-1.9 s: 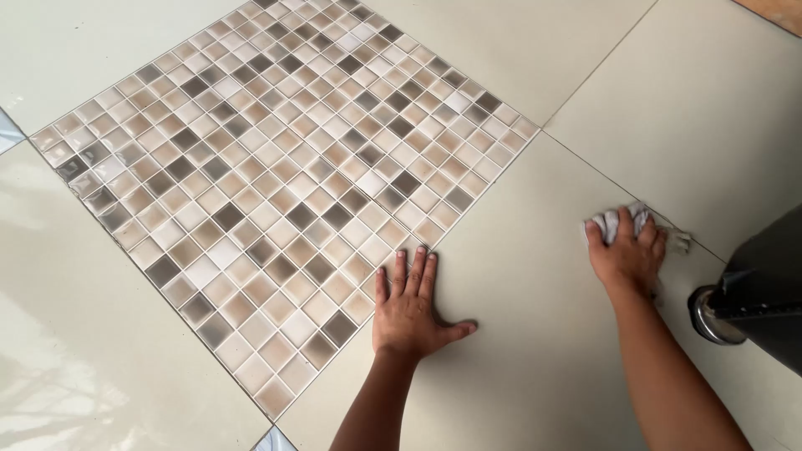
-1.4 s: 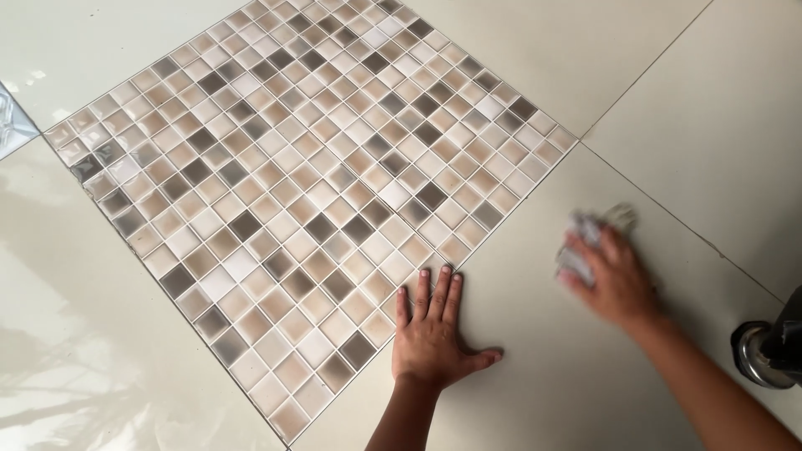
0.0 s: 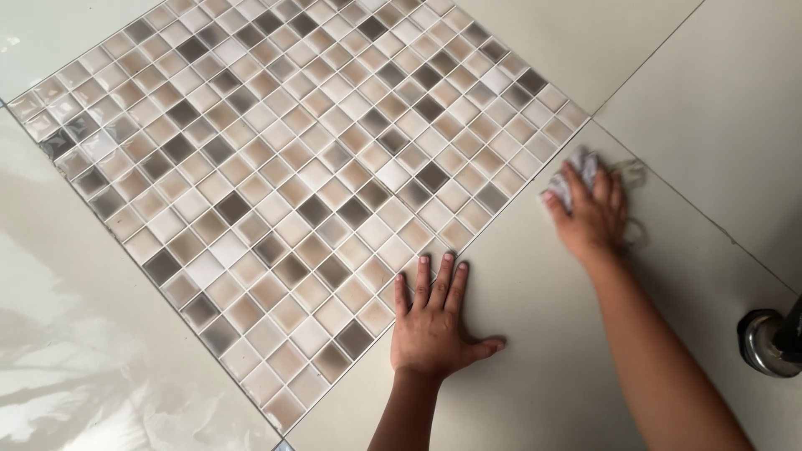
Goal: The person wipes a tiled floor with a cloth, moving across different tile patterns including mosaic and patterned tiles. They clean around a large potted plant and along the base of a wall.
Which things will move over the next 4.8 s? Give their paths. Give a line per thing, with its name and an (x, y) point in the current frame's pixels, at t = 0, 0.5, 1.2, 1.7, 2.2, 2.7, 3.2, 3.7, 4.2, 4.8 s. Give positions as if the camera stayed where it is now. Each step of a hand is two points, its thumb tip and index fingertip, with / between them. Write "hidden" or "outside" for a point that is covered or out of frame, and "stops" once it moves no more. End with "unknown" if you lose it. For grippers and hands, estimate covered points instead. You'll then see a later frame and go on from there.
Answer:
grey cleaning cloth: (584, 180) (593, 165) (512, 211) (540, 180) (632, 200) (610, 205) (642, 271) (639, 307) (583, 335) (612, 301)
left hand: (504, 349)/(459, 262) (506, 347)/(462, 260) (504, 347)/(454, 260) (500, 345)/(453, 257) (501, 342)/(453, 253) (504, 342)/(454, 251) (498, 338)/(448, 252) (499, 335)/(447, 251) (498, 331)/(446, 249) (497, 328)/(448, 251)
right hand: (540, 204)/(559, 169) (543, 187)/(570, 151) (483, 259)/(486, 211) (499, 215)/(516, 166) (587, 225)/(616, 183) (564, 226)/(592, 185) (597, 281)/(625, 251) (590, 328)/(615, 288) (543, 367)/(553, 324) (569, 333)/(586, 288)

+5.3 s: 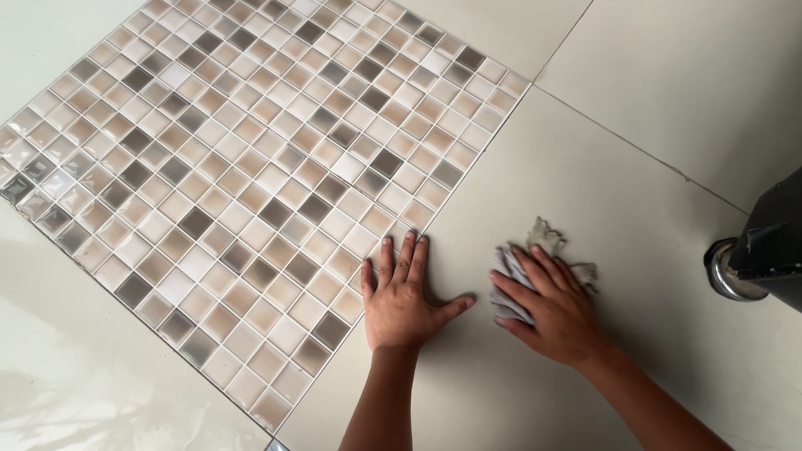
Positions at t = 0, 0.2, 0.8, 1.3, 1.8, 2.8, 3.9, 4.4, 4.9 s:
grey cleaning cloth: (529, 273) (625, 222) (551, 207) (504, 235) (520, 138) (448, 257) (431, 319) (363, 180) (388, 191)
left hand: (477, 304)/(419, 238) (479, 305)/(421, 237) (480, 302)/(426, 235) (482, 305)/(429, 237) (483, 305)/(431, 238) (477, 292)/(453, 263) (463, 368)/(459, 314) (397, 191)/(372, 161) (423, 211)/(409, 173)
right hand: (504, 323)/(498, 281) (587, 240)/(610, 202) (519, 237)/(531, 192) (481, 279)/(475, 236) (480, 158)/(497, 121) (501, 276)/(526, 245) (512, 281)/(528, 252) stops

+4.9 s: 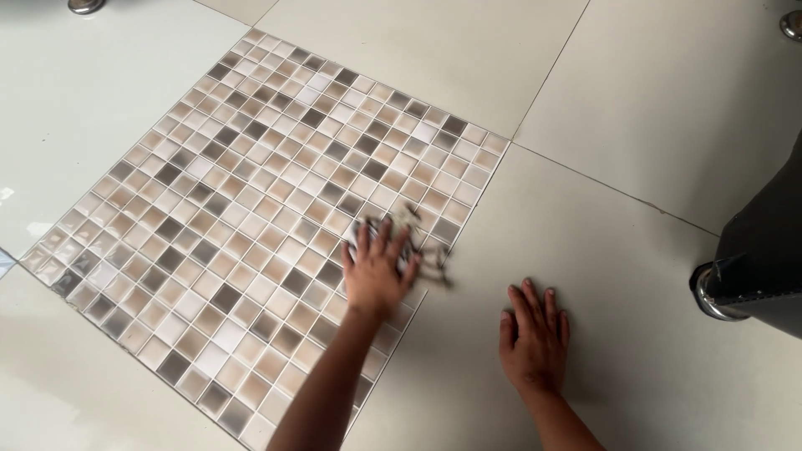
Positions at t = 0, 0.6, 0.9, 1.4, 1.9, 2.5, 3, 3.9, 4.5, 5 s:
grey cleaning cloth: (388, 243) (432, 277) (442, 244) (452, 255) (387, 233) (378, 240) (361, 255) (416, 292) (403, 299) (347, 294)
left hand: (420, 258)/(406, 226) (462, 309)/(461, 268) (467, 273)/(465, 236) (482, 283)/(480, 244) (417, 230)/(392, 204) (408, 245)/(382, 218) (392, 256)/(368, 226) (448, 302)/(427, 266) (435, 308)/(412, 272) (383, 307)/(364, 269)
right hand: (507, 316)/(514, 288) (505, 316)/(513, 288) (507, 317)/(514, 291) (508, 316)/(515, 288) (514, 316)/(521, 290) (515, 314)/(523, 288) (516, 312)/(524, 286) (518, 313)/(526, 288) (522, 312)/(530, 287) (519, 324)/(528, 298)

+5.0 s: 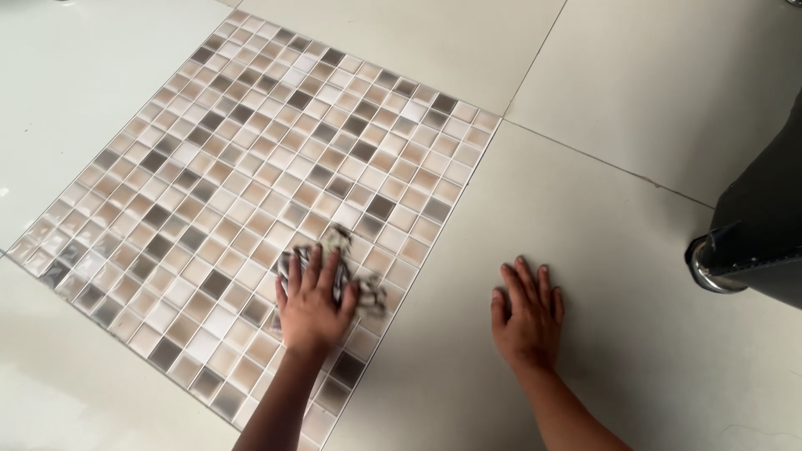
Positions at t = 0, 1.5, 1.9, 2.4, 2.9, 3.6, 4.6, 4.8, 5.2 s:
grey cleaning cloth: (321, 273) (479, 149) (496, 208) (471, 250) (284, 309) (390, 370) outside outside outside
left hand: (358, 284)/(337, 248) (510, 165)/(502, 129) (522, 241)/(527, 210) (503, 270)/(498, 234) (322, 317)/(301, 285) (426, 395)/(413, 346) outside/(304, 443) outside outside
right hand: (498, 293)/(507, 267) (515, 288)/(531, 262) (518, 290)/(539, 263) (494, 297)/(539, 263) (499, 300)/(523, 267) (499, 351)/(517, 307) outside/(327, 428) outside outside

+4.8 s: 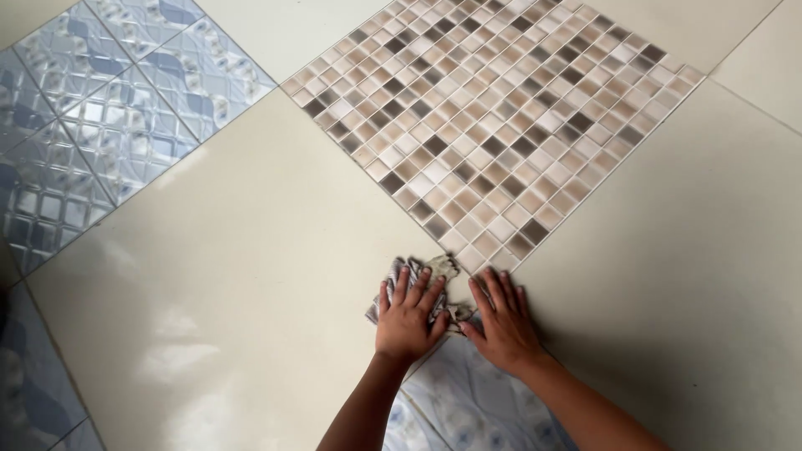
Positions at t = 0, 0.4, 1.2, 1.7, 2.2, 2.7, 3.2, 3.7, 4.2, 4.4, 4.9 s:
grey cleaning cloth: (414, 289) (368, 295) (350, 332) (343, 351) (332, 385) (253, 426) (230, 398) (120, 360) (191, 380) (102, 383) (89, 401)
left hand: (446, 319)/(440, 282) (391, 309)/(388, 281) (330, 329)/(341, 310) (312, 356)/(318, 316) (312, 393)/(316, 371) (205, 442)/(206, 402) (204, 437)/(159, 413) (164, 363)/(142, 336) (216, 418)/(213, 379) (157, 394)/(115, 359) (142, 407)/(114, 379)
right hand: (464, 327)/(472, 281) (428, 319)/(434, 275) (346, 318)/(363, 294) (339, 352)/(347, 315) (331, 382)/(336, 359) (255, 397)/(267, 367) (290, 389)/(306, 352) (294, 382)/(308, 344) (291, 380)/(293, 340) (290, 380)/(291, 343) (296, 377)/(298, 341)

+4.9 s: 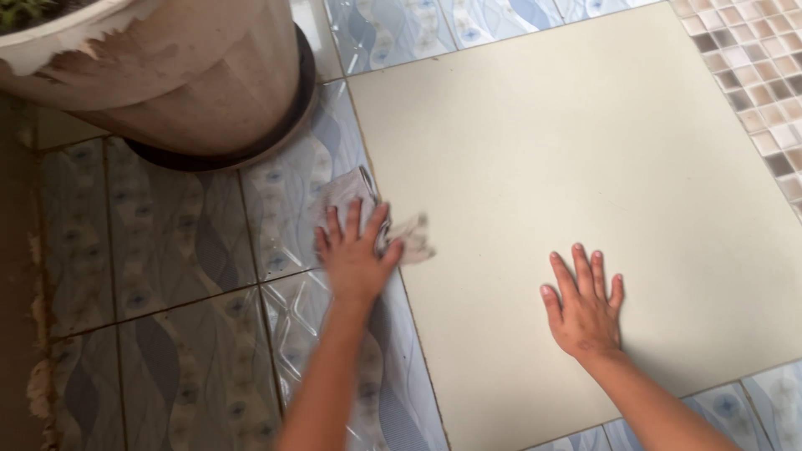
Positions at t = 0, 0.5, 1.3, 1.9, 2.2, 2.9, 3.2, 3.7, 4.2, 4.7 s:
grey cleaning cloth: (358, 215) (406, 278) (448, 257) (476, 159) (463, 196) (452, 101) (378, 190) (340, 137) (361, 111) (368, 125)
left hand: (400, 245)/(383, 207) (438, 326)/(425, 277) (395, 288)/(367, 235) (380, 268)/(349, 226) (379, 268)/(350, 225) (383, 269)/(337, 223) (383, 268)/(333, 223) (380, 271)/(330, 222) stops
right hand: (547, 290)/(555, 258) (544, 288)/(555, 256) (419, 289)/(431, 241) (438, 182)/(456, 146) (449, 241)/(436, 200) (421, 124)/(429, 88) (377, 238)/(356, 210) (326, 173)/(316, 145) (336, 152)/(331, 117) (344, 170)/(337, 129)

